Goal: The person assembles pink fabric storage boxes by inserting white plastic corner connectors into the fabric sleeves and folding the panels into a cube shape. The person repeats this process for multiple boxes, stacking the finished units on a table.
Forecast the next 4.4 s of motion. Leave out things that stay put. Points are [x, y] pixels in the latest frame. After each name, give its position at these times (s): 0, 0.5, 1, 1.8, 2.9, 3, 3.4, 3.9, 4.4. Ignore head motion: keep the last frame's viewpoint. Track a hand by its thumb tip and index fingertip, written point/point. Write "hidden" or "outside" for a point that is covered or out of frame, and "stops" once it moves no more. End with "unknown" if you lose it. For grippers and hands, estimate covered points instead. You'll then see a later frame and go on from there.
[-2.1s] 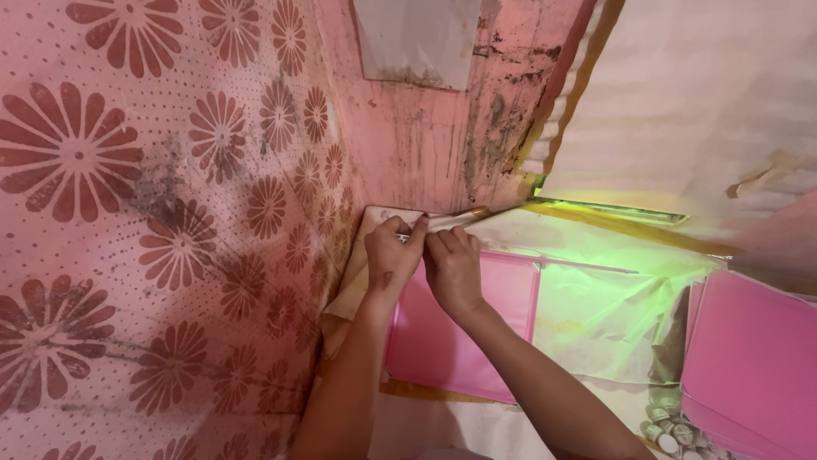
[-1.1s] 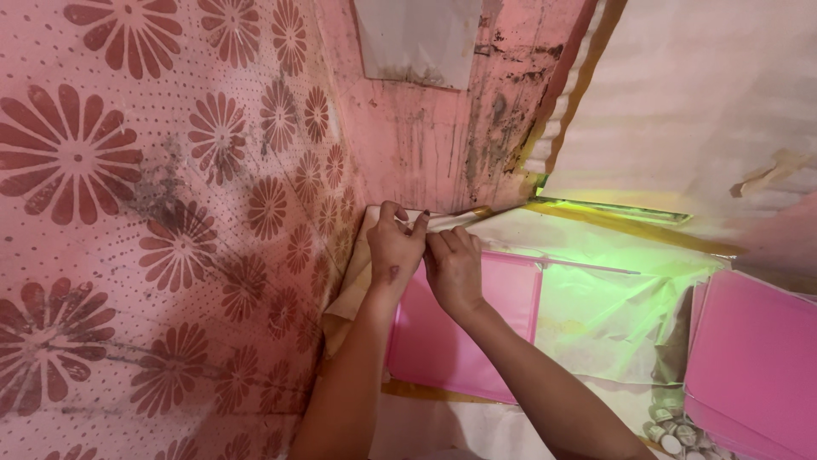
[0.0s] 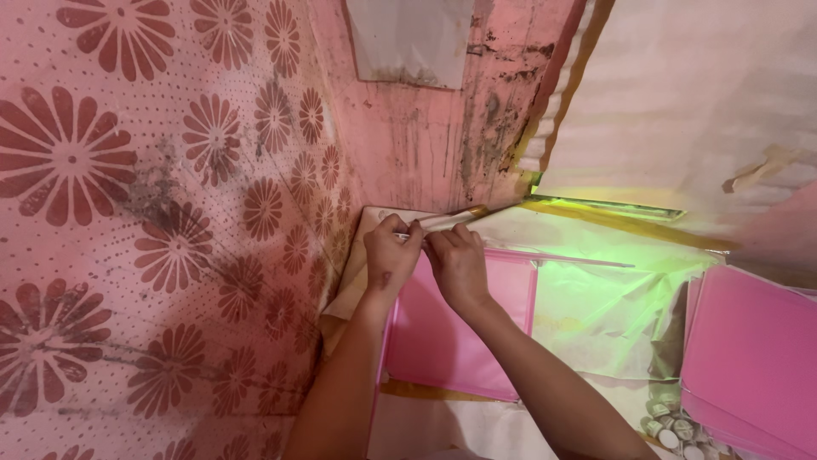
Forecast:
pink square panel: [387, 335] [385, 329] [388, 334] [389, 336] [387, 312] [385, 309] [392, 279] [396, 275] [408, 260]
pink square panel: [513, 254] [513, 252] [514, 251] [516, 252] [488, 237] [470, 207] stops
white round plastic connector: [402, 235] [399, 230] [410, 229] [406, 234] [399, 202] [399, 198] [408, 182] [413, 178] [414, 172]
left hand: [418, 220]/[412, 236] [417, 221]/[409, 232] [411, 218]/[406, 227] [419, 225]/[411, 232] [394, 257]/[391, 223] [393, 261]/[391, 227] [392, 289]/[390, 263] [369, 300]/[388, 302] [399, 362]/[401, 353]
right hand: [424, 244]/[429, 244] [423, 242]/[423, 234] [429, 246]/[423, 231] [433, 249]/[427, 243] [456, 251]/[447, 217] [448, 259]/[442, 228] [415, 332]/[408, 316] [389, 364]/[390, 333] [384, 360]/[410, 353]

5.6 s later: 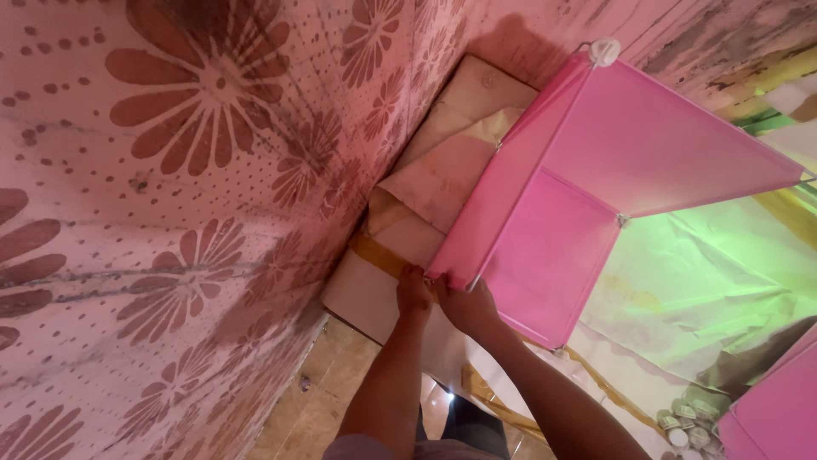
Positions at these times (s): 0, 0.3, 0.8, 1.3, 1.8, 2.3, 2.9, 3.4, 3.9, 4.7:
pink square panel: [508, 179] [508, 200] [525, 203] [538, 181] [456, 233] [507, 291] [546, 380] [618, 450] outside outside
white round plastic connector: [604, 52] [611, 62] [637, 75] [702, 13] [445, 69] [581, 145] [785, 443] outside [701, 457] outside
left hand: [425, 278]/[423, 274] [424, 276]/[423, 273] [422, 279]/[422, 275] [424, 272]/[422, 266] [430, 203]/[439, 195] [547, 248]/[560, 186] [635, 445]/[719, 415] outside outside outside
right hand: [441, 277]/[444, 284] [436, 303]/[434, 300] [455, 289]/[456, 297] [453, 292]/[455, 298] [472, 353]/[477, 353] [499, 387]/[509, 379] [772, 430]/[778, 432] outside/[797, 456] [685, 458]/[691, 447] outside

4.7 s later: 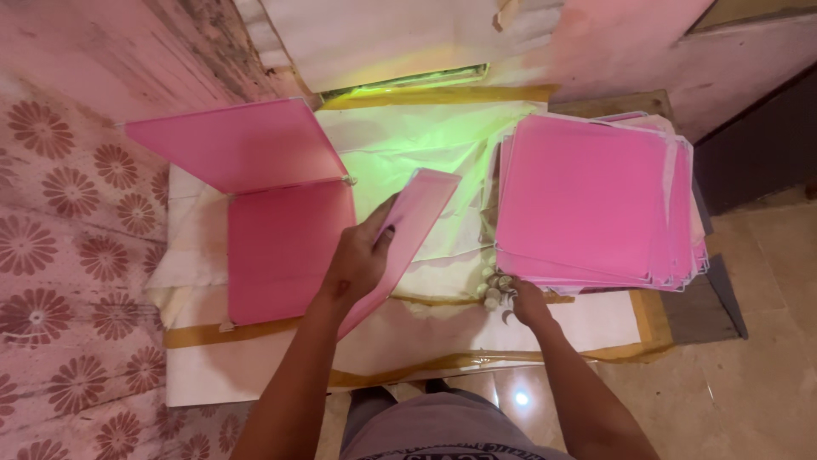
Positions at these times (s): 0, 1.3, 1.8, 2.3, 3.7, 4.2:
pink square panel: [398, 243] [548, 204] [572, 189] stops
pink square panel: [243, 147] [243, 147] [243, 147] [243, 147] [207, 187] [178, 184]
pink square panel: [288, 253] [288, 253] [288, 253] [288, 244] [240, 280] [240, 280]
left hand: [388, 233]/[392, 197] [473, 241]/[470, 209] [493, 249]/[499, 231] [346, 291]/[344, 282] [207, 209]/[199, 166] [173, 167]/[164, 162]
right hand: [515, 295]/[504, 278] [576, 250]/[578, 239] [517, 257]/[503, 259] [386, 215]/[385, 208] [244, 164]/[231, 158] [300, 154]/[316, 123]

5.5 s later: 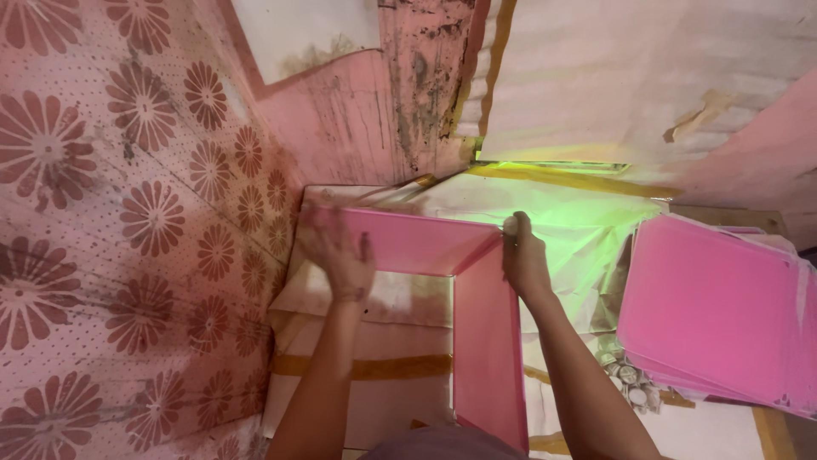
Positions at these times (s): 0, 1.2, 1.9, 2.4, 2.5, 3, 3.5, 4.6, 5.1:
pink square panel: [408, 243] [385, 258] [386, 258] [388, 260] [376, 259] [384, 264] [384, 259] [378, 262] [429, 247]
pink square panel: [489, 345] [486, 342] [490, 338] [491, 341] [493, 341] [490, 339] [494, 353] [500, 344] [510, 356]
white round plastic connector: [509, 227] [488, 235] [487, 238] [489, 240] [534, 233] [486, 240] [488, 233] [484, 245] hidden
left hand: [364, 227]/[335, 198] [463, 236]/[462, 239] [471, 239]/[468, 246] [475, 237]/[471, 242] [466, 242]/[465, 244] [484, 236]/[486, 213] [510, 239]/[483, 235] [449, 228]/[431, 225] [404, 248]/[399, 243]
right hand: [506, 225]/[512, 215] [492, 219]/[489, 233] [492, 221]/[488, 230] [499, 226]/[497, 234] [534, 219]/[528, 233] [506, 232]/[490, 236] [487, 258]/[492, 266] [469, 259]/[475, 246] [504, 237]/[500, 244]

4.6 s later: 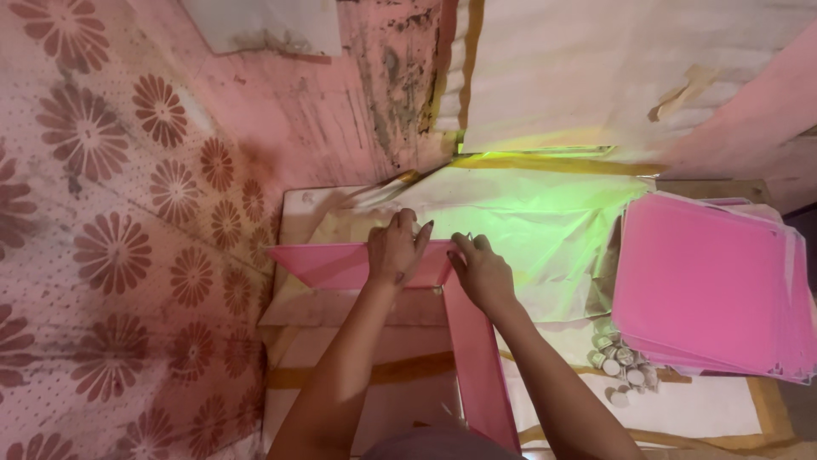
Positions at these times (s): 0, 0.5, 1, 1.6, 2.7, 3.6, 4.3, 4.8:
pink square panel: [360, 264] [412, 246] [441, 248] [436, 243] [278, 187] [298, 195] [400, 309] [384, 308]
pink square panel: [477, 360] [485, 393] [447, 368] [428, 372] [240, 281] stops
left hand: [429, 225]/[411, 223] [384, 249]/[379, 244] [385, 316]/[387, 316] [405, 355]/[411, 359] [335, 301]/[329, 286] [279, 217]/[281, 216] [355, 286]/[356, 284] [374, 281]/[373, 281]
right hand: [452, 255]/[458, 241] [487, 230]/[483, 237] [527, 254]/[526, 263] [509, 265]/[520, 257] [368, 213]/[350, 202] [373, 193]/[353, 187] [470, 278]/[479, 283] [377, 290]/[368, 272]

